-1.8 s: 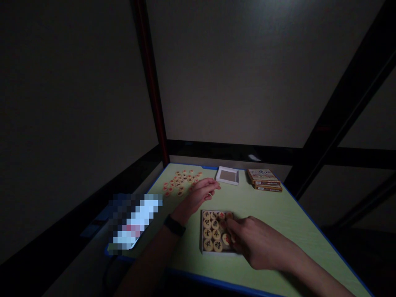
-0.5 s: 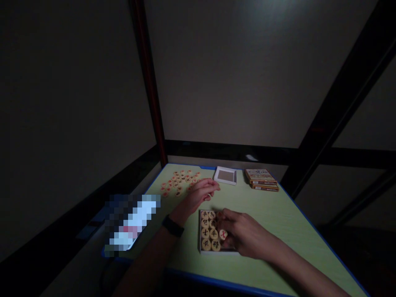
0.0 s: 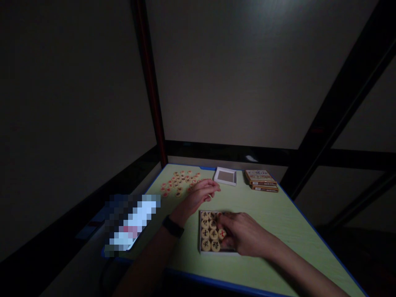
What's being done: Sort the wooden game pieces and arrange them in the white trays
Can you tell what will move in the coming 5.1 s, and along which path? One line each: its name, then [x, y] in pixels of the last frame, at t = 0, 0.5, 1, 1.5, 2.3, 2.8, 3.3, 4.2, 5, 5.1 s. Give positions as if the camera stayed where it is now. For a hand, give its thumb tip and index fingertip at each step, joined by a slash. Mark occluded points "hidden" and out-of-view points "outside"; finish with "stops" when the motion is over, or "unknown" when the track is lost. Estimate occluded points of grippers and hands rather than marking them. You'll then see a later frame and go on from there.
round wooden piece with red character: hidden hidden hidden hidden [165, 191] [170, 193] [180, 197] [183, 200] stops
left hand: [218, 189]/[218, 188] [223, 198]/[219, 192] [181, 183]/[185, 184] [167, 194]/[166, 193] [159, 197]/[165, 193] [166, 197]/[169, 196] [178, 202]/[178, 199] [163, 195]/[168, 188] [171, 195]/[175, 192] [172, 197]/[175, 193]
right hand: [226, 244]/[221, 233] [230, 200]/[229, 200] [231, 198]/[228, 194] [234, 217]/[230, 212] [234, 230]/[233, 221] [230, 218]/[236, 213] [232, 216]/[235, 211] stops

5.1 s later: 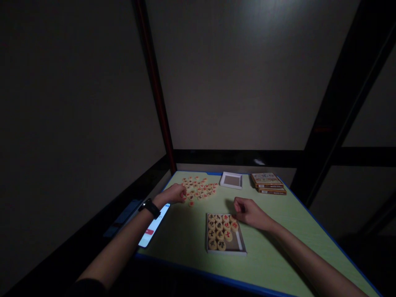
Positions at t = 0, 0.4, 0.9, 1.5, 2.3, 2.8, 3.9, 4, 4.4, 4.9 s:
round wooden piece with red character: hidden hidden hidden hidden [201, 193] [217, 198] [233, 196] [237, 196] [237, 205] [238, 220]
round wooden piece with red character: hidden hidden hidden hidden [206, 195] [224, 198] hidden hidden [242, 192] [241, 191]
left hand: [181, 202]/[184, 198] [183, 206]/[188, 197] [188, 202]/[190, 200] [197, 200]/[198, 201] [198, 194]/[201, 192] [220, 203]/[217, 196] [222, 198]/[220, 195] [221, 196]/[218, 195] [220, 198]/[218, 197] [219, 200]/[218, 199]
right hand: [237, 217]/[240, 213] [237, 217]/[239, 213] [236, 216]/[239, 213] [240, 214]/[240, 211] [204, 199]/[207, 196] [223, 200]/[221, 201] [228, 199]/[230, 196] [232, 197]/[234, 196] [245, 192]/[244, 192] [242, 224]/[236, 222]

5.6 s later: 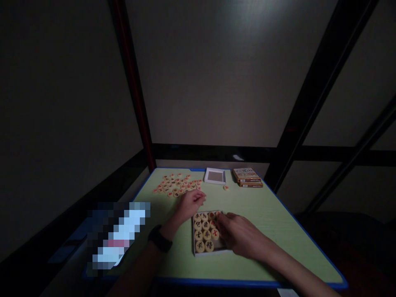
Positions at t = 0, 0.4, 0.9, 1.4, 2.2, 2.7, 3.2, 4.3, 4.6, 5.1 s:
round wooden piece with red character: [226, 187] [226, 187] [224, 188] [220, 217] stops
round wooden piece with red character: hidden hidden hidden hidden hidden hidden hidden [195, 185] [216, 231] [218, 242]
left hand: [205, 199]/[206, 198] [201, 198]/[203, 197] [202, 198]/[204, 197] [202, 199]/[204, 197] [197, 197]/[202, 195] [193, 190]/[195, 188] [170, 193]/[175, 190] [192, 188]/[196, 187] [219, 238]/[223, 232] [221, 255]/[224, 247]
right hand: [228, 236]/[219, 229] [231, 193]/[226, 190] [227, 191]/[222, 190] [228, 234]/[218, 229] [232, 211]/[226, 212] [227, 196]/[224, 193] [226, 198]/[224, 200] stops

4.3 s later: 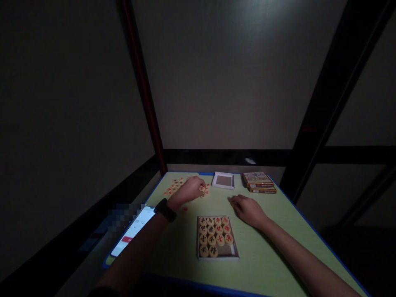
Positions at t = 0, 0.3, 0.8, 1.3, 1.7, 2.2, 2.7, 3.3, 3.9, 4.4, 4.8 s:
round wooden piece with red character: [204, 189] [222, 237] [225, 250] [223, 251] stops
round wooden piece with red character: hidden hidden hidden hidden hidden hidden [199, 186] [226, 237] [229, 238] stops
left hand: [200, 192]/[204, 190] [223, 244]/[229, 238] [226, 262]/[229, 254] [226, 268]/[227, 259] [227, 272]/[228, 262] [195, 190]/[197, 188] [196, 188]/[200, 187] [229, 255]/[226, 251] [227, 276]/[225, 254] [223, 272]/[225, 254] [208, 219]/[207, 211]

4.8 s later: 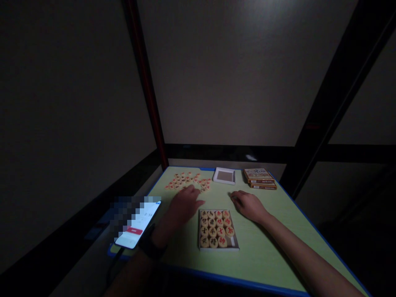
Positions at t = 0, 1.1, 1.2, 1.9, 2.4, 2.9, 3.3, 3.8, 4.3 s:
round wooden piece with red character: hidden [207, 187] [208, 188] [230, 207] [230, 235] [229, 239] stops
left hand: [208, 211]/[207, 204] [191, 201]/[195, 197] [190, 199]/[193, 195] [190, 190]/[191, 192] stops
right hand: [233, 198]/[230, 199] [211, 191]/[206, 189] [212, 192]/[208, 191] [230, 212]/[227, 209] [231, 248]/[232, 239] [227, 253]/[231, 242] [228, 257]/[233, 242] [236, 233]/[230, 237] [233, 233]/[229, 236]

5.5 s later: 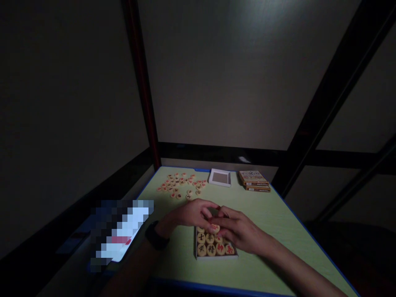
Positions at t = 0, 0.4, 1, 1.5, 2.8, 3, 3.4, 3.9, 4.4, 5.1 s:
round wooden piece with red character: [215, 228] [228, 230] [227, 247] hidden hidden hidden hidden hidden hidden hidden
printed cardboard box lid: [253, 177] [253, 177] hidden hidden [220, 208] [214, 212] [214, 211] [219, 219] [211, 210] [214, 235]
left hand: [217, 236]/[222, 213] [208, 201]/[206, 207] [210, 211]/[209, 214] [207, 207]/[205, 211] [206, 190]/[206, 198] [208, 195]/[200, 204] [206, 193]/[200, 204] [205, 198]/[201, 207] [203, 192]/[200, 204] [205, 213]/[205, 217]
right hand: [217, 233]/[208, 227] [234, 238]/[225, 235] [225, 262]/[231, 250] [222, 250]/[231, 238] [211, 223]/[215, 205] [199, 228]/[209, 207] [214, 222]/[212, 206] [222, 229]/[217, 216] [212, 217]/[209, 208] [223, 250]/[217, 234]

